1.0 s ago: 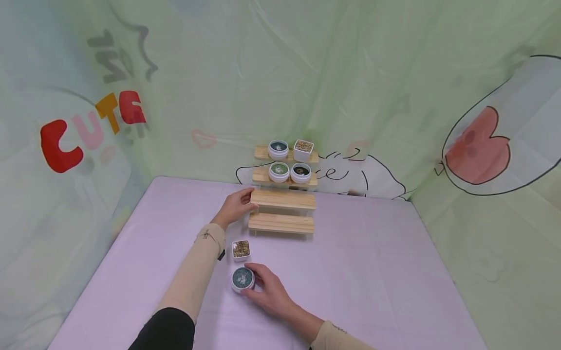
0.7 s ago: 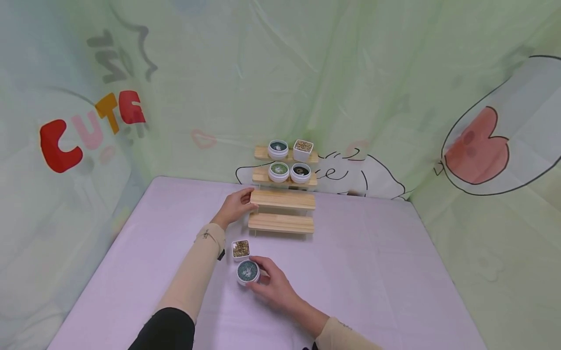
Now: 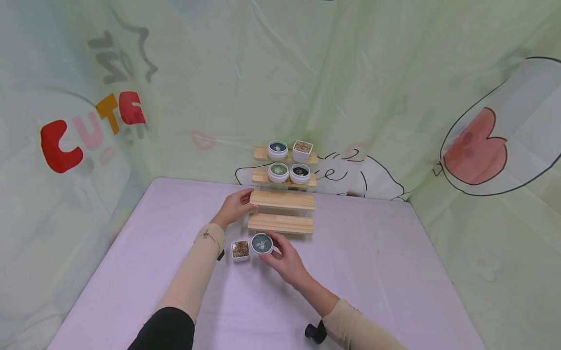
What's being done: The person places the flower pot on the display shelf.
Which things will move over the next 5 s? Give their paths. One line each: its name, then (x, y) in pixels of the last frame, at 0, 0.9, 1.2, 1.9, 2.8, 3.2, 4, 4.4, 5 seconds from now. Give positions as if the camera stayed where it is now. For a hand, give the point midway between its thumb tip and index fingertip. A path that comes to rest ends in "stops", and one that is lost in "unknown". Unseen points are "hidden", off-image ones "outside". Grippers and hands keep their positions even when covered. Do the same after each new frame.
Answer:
round white pot with blue-green succulent: (261, 244) (273, 213) (276, 204) (276, 199) stops
right hand: (275, 243) (287, 211) (289, 202) (290, 196) (291, 193) (294, 203) (279, 230) (270, 239) (259, 251)

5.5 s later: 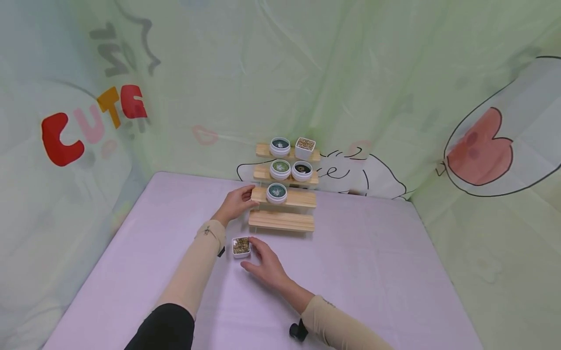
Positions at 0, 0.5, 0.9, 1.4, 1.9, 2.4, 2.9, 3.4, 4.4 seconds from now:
square white pot with brown pebbles: (241, 248) (241, 248) (241, 248) (241, 250) (257, 248) (280, 238) (296, 215) (300, 204) (299, 196)
right hand: (258, 250) (254, 251) (253, 250) (254, 252) (270, 249) (294, 239) (310, 215) (314, 205) (313, 197)

